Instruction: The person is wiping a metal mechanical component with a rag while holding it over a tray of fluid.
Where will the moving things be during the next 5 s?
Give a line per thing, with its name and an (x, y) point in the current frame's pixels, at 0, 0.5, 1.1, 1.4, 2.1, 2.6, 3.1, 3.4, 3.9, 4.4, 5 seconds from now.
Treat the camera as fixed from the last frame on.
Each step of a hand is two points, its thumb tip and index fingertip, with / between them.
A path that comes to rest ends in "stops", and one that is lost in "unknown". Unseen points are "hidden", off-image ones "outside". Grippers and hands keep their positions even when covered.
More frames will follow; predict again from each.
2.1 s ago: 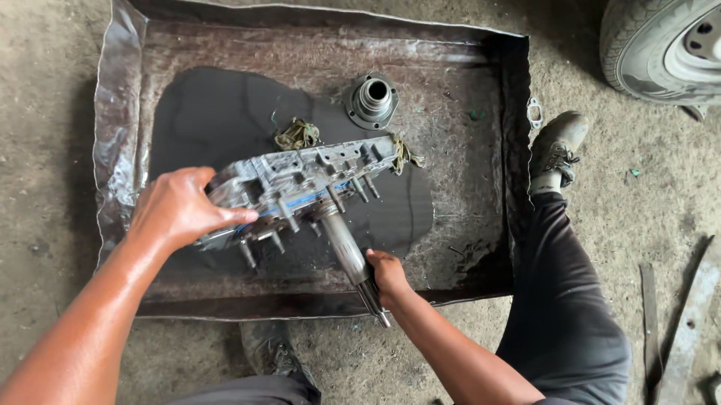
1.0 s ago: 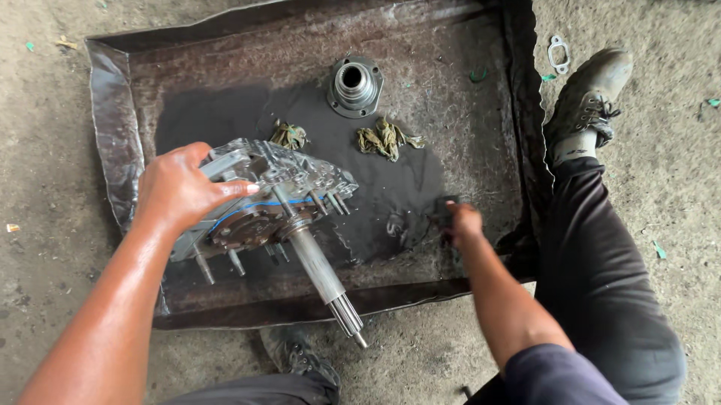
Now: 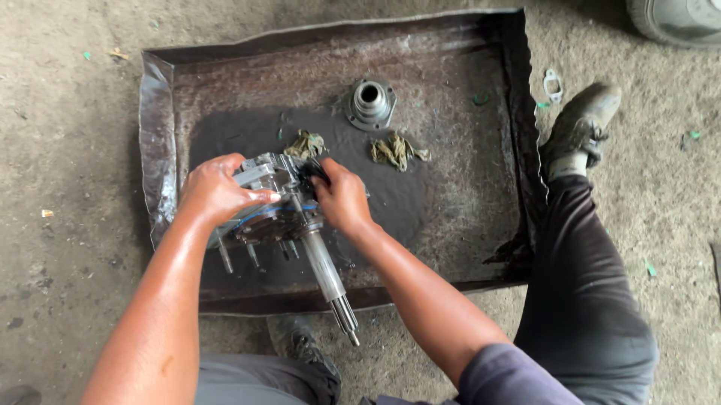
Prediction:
metal gearbox housing with splined shaft: (279, 209) (267, 213) stops
small black rag: (314, 172) (310, 181) (309, 182) (309, 180) (312, 183) (313, 182) (325, 183) (327, 187) (315, 197) (322, 202) (319, 197)
right hand: (316, 182)/(322, 176) (307, 192)/(317, 181) (306, 185)/(319, 183) (304, 186)/(321, 186) (307, 189)/(317, 183) (308, 189)/(319, 185) (314, 187)/(320, 187) (317, 187)/(321, 189) (316, 187)/(320, 194) stops

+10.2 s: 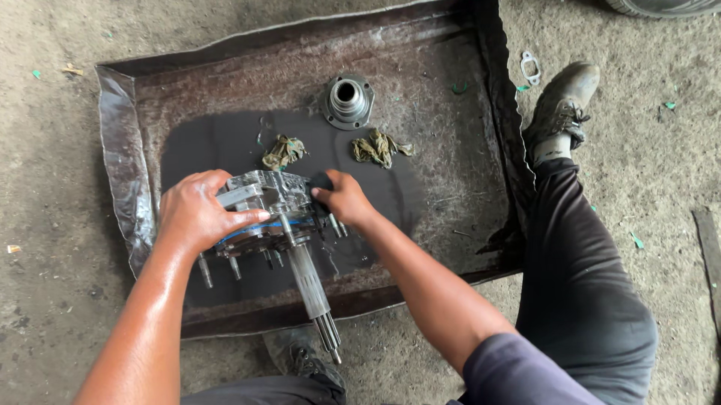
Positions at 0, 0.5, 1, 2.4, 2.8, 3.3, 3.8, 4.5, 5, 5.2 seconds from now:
small black rag: (320, 185) (307, 189) (309, 192) (282, 175) (283, 168) (282, 174) (291, 164) (297, 170) (273, 184) (271, 192)
left hand: (266, 218)/(230, 187) (258, 218)/(221, 194) (258, 222)/(225, 197) (261, 209)/(238, 173) (264, 210)/(242, 180) (265, 204)/(243, 180) (266, 202)/(241, 183) (267, 206)/(243, 176) stops
right hand: (316, 193)/(321, 190) (309, 194)/(316, 189) (309, 196)/(318, 190) (279, 183)/(291, 161) (276, 177)/(284, 167) (288, 174)/(292, 164) (272, 179)/(298, 161) (295, 178)/(299, 157) (281, 188)/(272, 164) (276, 213)/(270, 168)

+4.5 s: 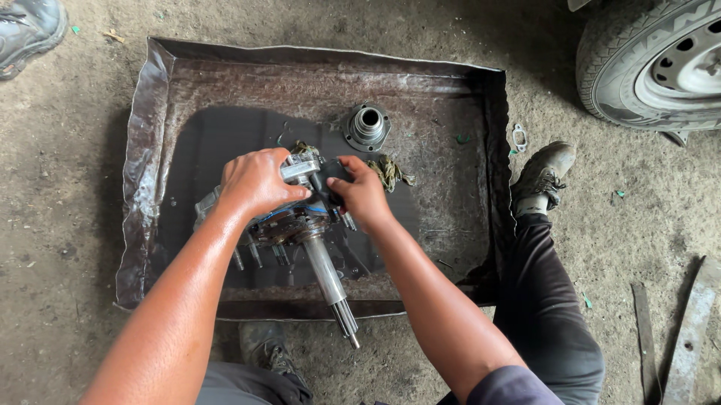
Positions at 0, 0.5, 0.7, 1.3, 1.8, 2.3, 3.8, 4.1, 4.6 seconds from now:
small black rag: (333, 173) (316, 178) (316, 184) (324, 178) (310, 173) (308, 175) (307, 188) (316, 188) (318, 182)
right hand: (330, 179)/(337, 162) (322, 183)/(321, 160) (315, 203)/(323, 162) (323, 189)/(329, 167) (315, 178)/(322, 173) (329, 185)/(327, 175) (324, 196)/(322, 188) (312, 181)/(321, 183) (324, 179)/(325, 180)

